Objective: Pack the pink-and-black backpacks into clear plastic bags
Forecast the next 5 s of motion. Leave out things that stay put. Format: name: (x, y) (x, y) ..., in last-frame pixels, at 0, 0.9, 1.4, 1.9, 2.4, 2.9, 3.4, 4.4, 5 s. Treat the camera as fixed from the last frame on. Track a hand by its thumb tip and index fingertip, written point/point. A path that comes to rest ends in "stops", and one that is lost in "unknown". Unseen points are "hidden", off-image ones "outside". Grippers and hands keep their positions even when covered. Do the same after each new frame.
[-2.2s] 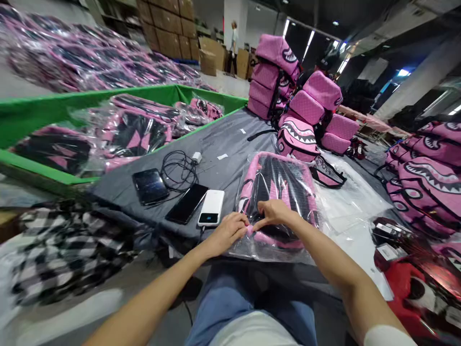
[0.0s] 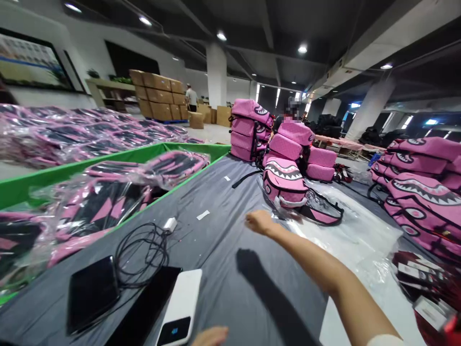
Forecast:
pink-and-black shark backpack: (285, 185) (284, 174) (284, 220) outside outside outside outside outside (257, 312)
right hand: (246, 225)/(248, 225) (292, 166)/(296, 168) unknown

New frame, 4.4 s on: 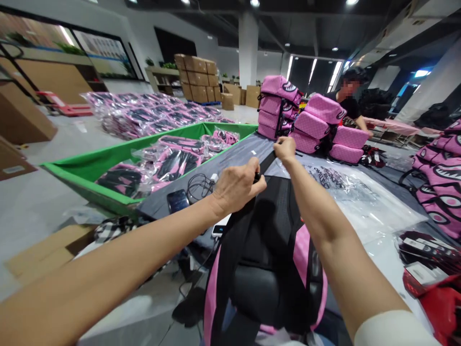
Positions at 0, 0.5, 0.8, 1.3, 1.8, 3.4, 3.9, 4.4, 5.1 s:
pink-and-black shark backpack: (265, 258) (268, 227) (270, 226) (277, 232) (277, 224) (273, 238) (273, 244) (278, 229) (275, 257)
left hand: (259, 175)/(255, 171) (232, 203)/(228, 205) (234, 165)/(228, 168) (273, 178)/(269, 179) (286, 270)/(273, 270) (297, 242)/(306, 251) (264, 279)/(273, 247) (279, 191)/(272, 177) (276, 211)/(272, 202)
right hand: (275, 146)/(272, 145) (285, 165)/(284, 165) (275, 198)/(272, 196) (305, 214)/(306, 221) (323, 185)/(325, 188) (297, 180)/(302, 177) (291, 191)/(297, 184) (296, 196)/(299, 188) (292, 208)/(294, 206)

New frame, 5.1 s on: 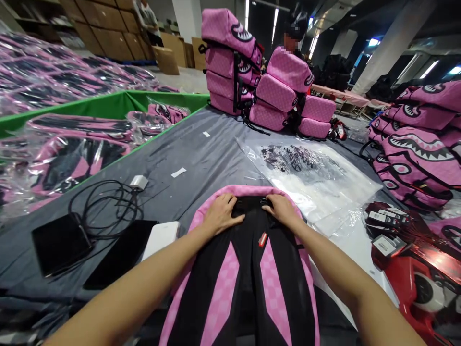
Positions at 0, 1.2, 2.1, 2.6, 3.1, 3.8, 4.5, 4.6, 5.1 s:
pink-and-black shark backpack: (246, 274) (251, 243) (247, 238) (248, 247) (248, 246) (244, 258) (243, 265) (245, 260) (246, 230)
right hand: (263, 206)/(265, 202) (274, 190)/(275, 181) (227, 190)/(226, 176) (252, 219)/(246, 208) (237, 285)/(236, 283) (238, 285)/(244, 279) (253, 226)/(247, 219) (258, 224)/(251, 214) (285, 175)/(282, 174)

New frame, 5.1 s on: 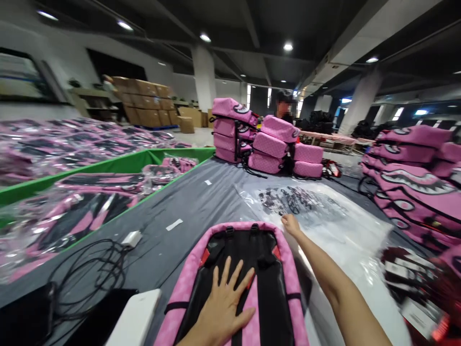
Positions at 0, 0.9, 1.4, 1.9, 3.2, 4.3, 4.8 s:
pink-and-black shark backpack: (238, 298) outside outside (235, 325) (240, 313) (240, 313) (248, 326)
clear plastic bag: (313, 221) (254, 238) (247, 284) (267, 312) (253, 195) (241, 332) outside
left hand: (252, 310)/(253, 270) (241, 261)/(244, 254) (258, 314)/(249, 314) outside/(224, 332) (204, 194)/(202, 202) unknown
right hand: (282, 218)/(280, 217) (271, 270)/(260, 269) outside (280, 278)/(280, 293) (303, 206)/(303, 212) outside unknown

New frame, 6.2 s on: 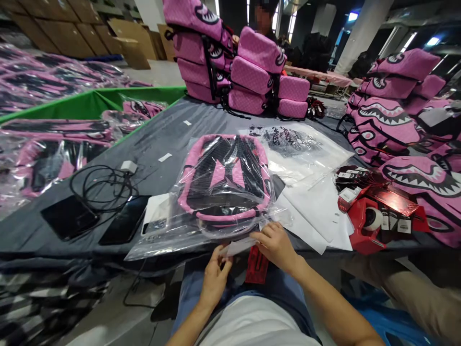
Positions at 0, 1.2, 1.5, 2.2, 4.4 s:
clear plastic bag: (220, 195) (220, 195) (220, 195) (220, 195) (231, 190)
left hand: (234, 258)/(230, 247) (263, 247)/(262, 245) (270, 244)/(267, 244) (265, 251)/(275, 250) unknown
right hand: (258, 240)/(249, 238) (276, 255)/(272, 243) (275, 262)/(268, 245) (269, 275)/(266, 253) (305, 198)/(298, 193)

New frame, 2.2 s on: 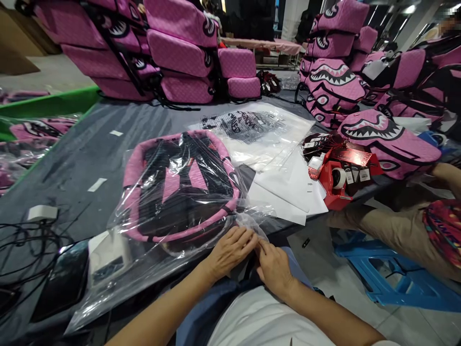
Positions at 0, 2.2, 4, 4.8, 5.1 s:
clear plastic bag: (175, 207) (187, 196) (199, 213) stops
right hand: (260, 261)/(252, 242) (268, 180)/(262, 176) (298, 218)/(299, 217) (273, 204)/(279, 208) (284, 214)/(284, 206)

